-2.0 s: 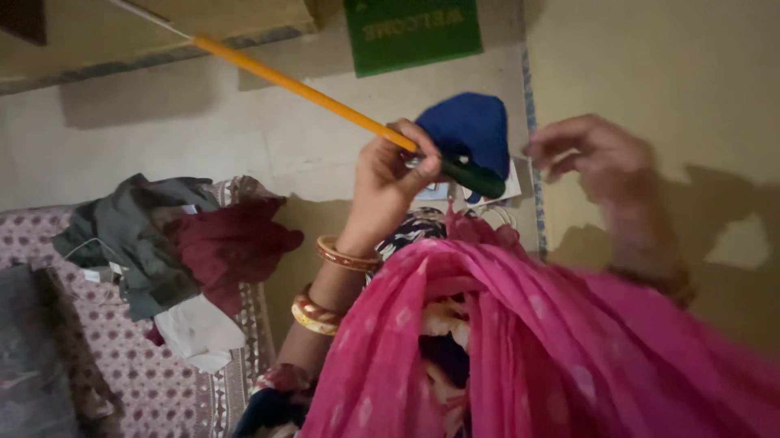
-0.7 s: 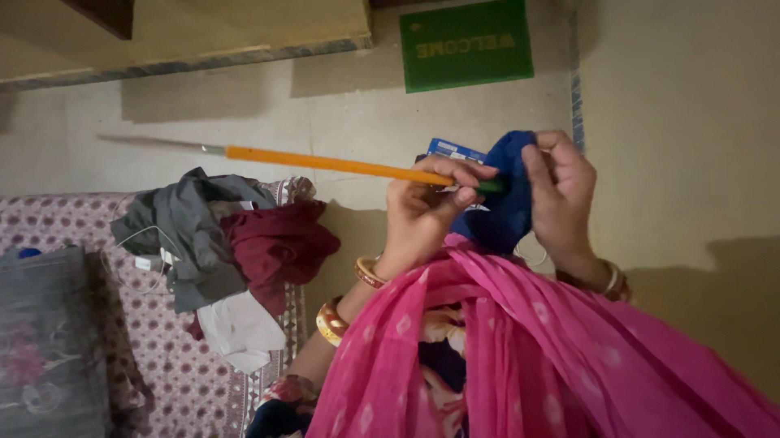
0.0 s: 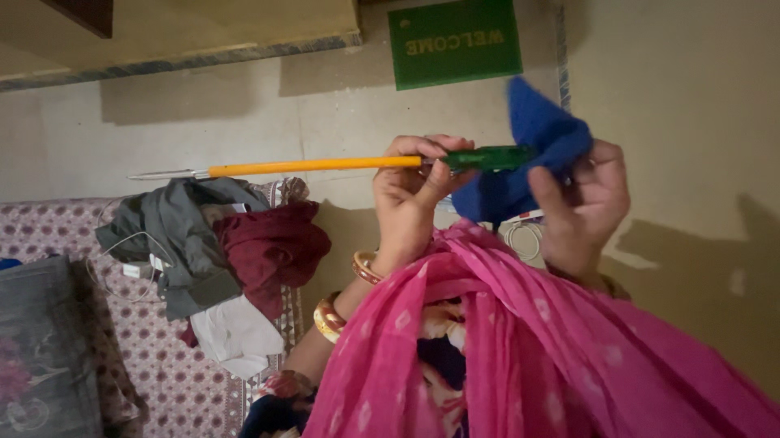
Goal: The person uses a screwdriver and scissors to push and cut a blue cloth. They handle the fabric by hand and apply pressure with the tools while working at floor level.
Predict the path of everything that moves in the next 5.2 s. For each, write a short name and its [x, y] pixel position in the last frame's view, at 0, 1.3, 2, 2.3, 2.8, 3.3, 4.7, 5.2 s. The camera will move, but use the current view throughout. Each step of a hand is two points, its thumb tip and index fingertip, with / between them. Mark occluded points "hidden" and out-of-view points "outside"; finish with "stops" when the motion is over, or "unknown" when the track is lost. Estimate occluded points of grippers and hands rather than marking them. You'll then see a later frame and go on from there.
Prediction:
long yellow screwdriver with green handle: [341, 163] [510, 105] [534, 116] [531, 117] [531, 119] [558, 120] [554, 121] [577, 122]
blue cloth: [534, 156] [514, 150] [501, 173] [498, 172] [498, 171] [525, 186] [522, 182] [613, 174]
left hand: [447, 163]/[439, 153] [499, 213]/[500, 155] [514, 225]/[511, 195] [515, 223]/[511, 193] [513, 222]/[510, 194] [511, 209]/[518, 174] [508, 205]/[517, 175] [512, 210]/[526, 198]
right hand: [545, 167]/[572, 147] [514, 176]/[535, 132] [511, 186]/[522, 143] [522, 190]/[522, 139] [529, 187]/[528, 145] [523, 183]/[534, 176] [526, 192]/[532, 186] [617, 176]/[622, 166]

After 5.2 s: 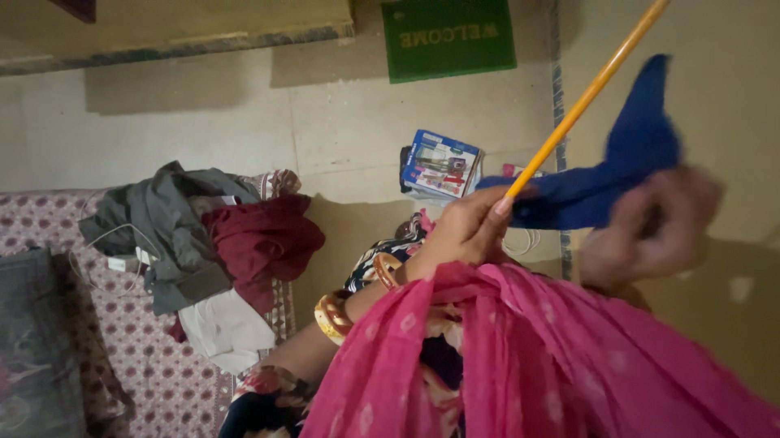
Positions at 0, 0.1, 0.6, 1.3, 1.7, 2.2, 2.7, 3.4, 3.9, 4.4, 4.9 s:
long yellow screwdriver with green handle: [573, 118] [590, 118] [605, 166] [556, 114] [558, 112] [575, 149] [544, 177] [536, 195] [543, 187] [555, 168] [541, 195]
blue cloth: [609, 170] [535, 155] [643, 115] [486, 169] [515, 164] [583, 144] [594, 147] [652, 144] [623, 151] [574, 158] [631, 159]
left hand: [508, 206]/[522, 194] [509, 211]/[516, 209] [519, 226]/[540, 219] [503, 206]/[512, 215] [500, 205]/[499, 226] [509, 214]/[498, 245] [518, 209]/[505, 201] [508, 219]/[497, 206] [508, 216]/[496, 212] [506, 206]/[499, 204] [500, 210]/[500, 214]
right hand: [613, 172]/[618, 162] [546, 198]/[542, 181] [703, 105]/[685, 81] [533, 205]/[571, 162] [521, 194]/[509, 188] [619, 139]/[603, 119] [608, 154]/[607, 127] [718, 129]/[715, 123] [650, 146]/[641, 130] [553, 186]/[546, 163] [679, 138]/[676, 122]

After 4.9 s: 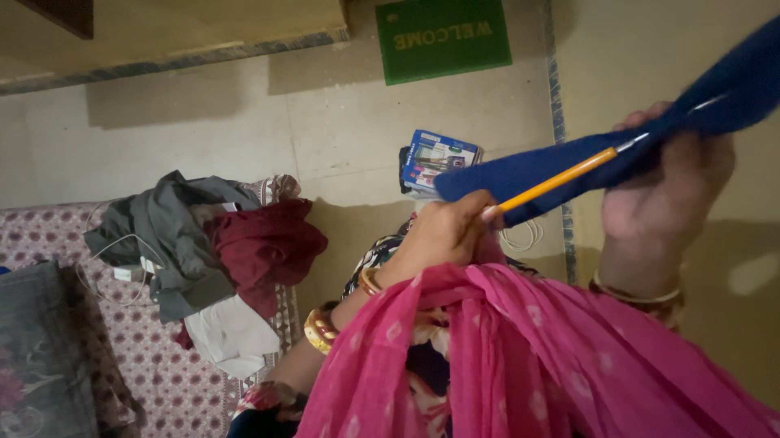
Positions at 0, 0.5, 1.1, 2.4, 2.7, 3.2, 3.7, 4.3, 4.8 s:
long yellow screwdriver with green handle: [536, 192] [525, 179] [506, 209] [533, 171] [579, 139] [621, 137] [637, 106] [591, 99] [605, 109]
blue cloth: [628, 155] [591, 153] [638, 148] [572, 147] [579, 145] [627, 139] [538, 163] [519, 157] [528, 167]
left hand: [495, 208]/[495, 212] [482, 195]/[480, 199] [476, 206]/[485, 233] [494, 191]/[499, 192] [500, 190]/[499, 171] [453, 194]/[467, 174] [470, 191]/[485, 180] [488, 199]/[472, 188] [469, 189]/[469, 219]
right hand: [675, 132]/[673, 116] [598, 153]/[601, 136] [664, 135]/[671, 124] [591, 143]/[574, 126] [589, 140]/[577, 131] [650, 124]/[651, 115] [549, 157]/[539, 145] [525, 157]/[504, 155] [537, 159]/[537, 135]

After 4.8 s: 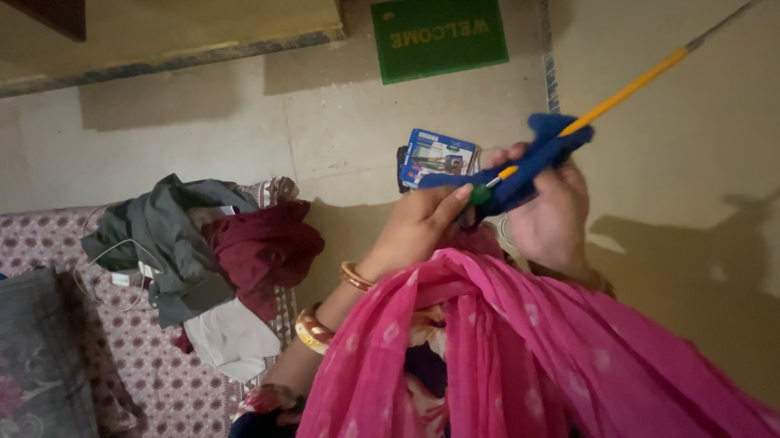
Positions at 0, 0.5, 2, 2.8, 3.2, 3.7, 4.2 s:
long yellow screwdriver with green handle: [600, 109] [579, 156] [426, 90] [506, 169] [511, 141] [481, 116] [450, 98]
blue cloth: [524, 168] [604, 139] [466, 186] [578, 133] [520, 141] [499, 152] [480, 172]
left hand: [465, 190]/[466, 220] [442, 213]/[443, 249] [410, 55]/[392, 60] [498, 180]/[486, 164] [497, 162]/[488, 144] [482, 133]/[460, 136] [463, 120]/[435, 127]
right hand: [533, 160]/[533, 136] [699, 100]/[697, 92] [481, 191]/[466, 194] [656, 87]/[622, 82] [537, 126]/[507, 108] [508, 149]/[490, 137] [477, 173]/[465, 176]

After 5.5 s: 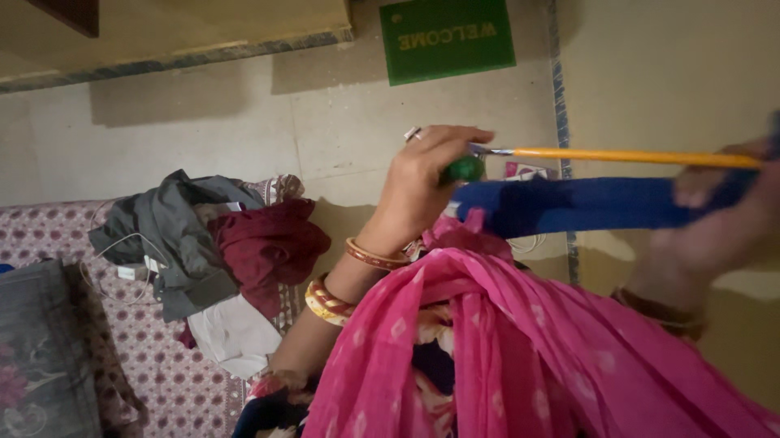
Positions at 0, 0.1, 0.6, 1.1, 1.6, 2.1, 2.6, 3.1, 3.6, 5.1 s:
long yellow screwdriver with green handle: [615, 156] [633, 154] [644, 161] [642, 168] [649, 175] [645, 169] [683, 261] [676, 112] [411, 69] [142, 268]
blue cloth: [622, 204] [633, 202] [646, 220] [634, 212] [640, 215] [634, 212] [669, 254] [599, 146] [522, 145] [402, 209]
left hand: [471, 171]/[478, 150] [458, 164]/[469, 142] [437, 160]/[453, 135] [444, 166]/[455, 157] [454, 176]/[466, 164] [454, 177]/[465, 162] [527, 249]/[521, 244] [541, 201]/[544, 205] [487, 152]/[501, 150] [244, 276]/[252, 267]
right hand: [773, 175]/[734, 177] outside/[758, 194] outside/[764, 201] outside/[760, 203] outside/[764, 215] outside/[761, 212] outside/[716, 170] [628, 159]/[572, 122] [513, 164]/[509, 166] [403, 206]/[392, 176]

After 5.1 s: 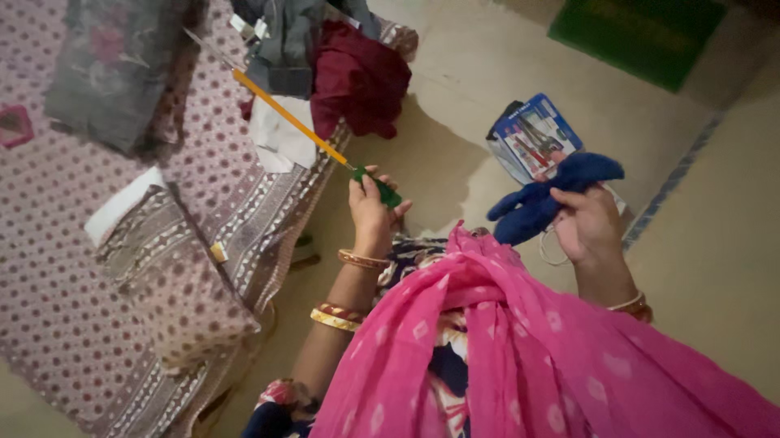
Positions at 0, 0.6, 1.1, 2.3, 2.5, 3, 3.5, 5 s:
long yellow screwdriver with green handle: [299, 124] [361, 181] [366, 157] [402, 188] [402, 188] [402, 188] hidden hidden
blue cloth: [551, 195] [630, 168] [675, 207] [618, 215] [623, 198] [665, 235] [657, 214] [767, 291]
metal scissors: [536, 139] [536, 139] [536, 139] [536, 139] [536, 139] [536, 139] [536, 139] outside
left hand: [367, 175]/[375, 170] [388, 196]/[388, 192] [393, 177]/[384, 181] [599, 211]/[585, 208] [602, 211]/[591, 213] [612, 221]/[617, 219] [517, 290]/[524, 287] [476, 163]/[488, 162]
right hand: [555, 193]/[561, 157] [618, 173]/[632, 140] [687, 198]/[707, 172] [649, 216]/[624, 209] [652, 225]/[637, 211] [659, 245]/[671, 245] [658, 232]/[665, 213] [766, 287]/outside

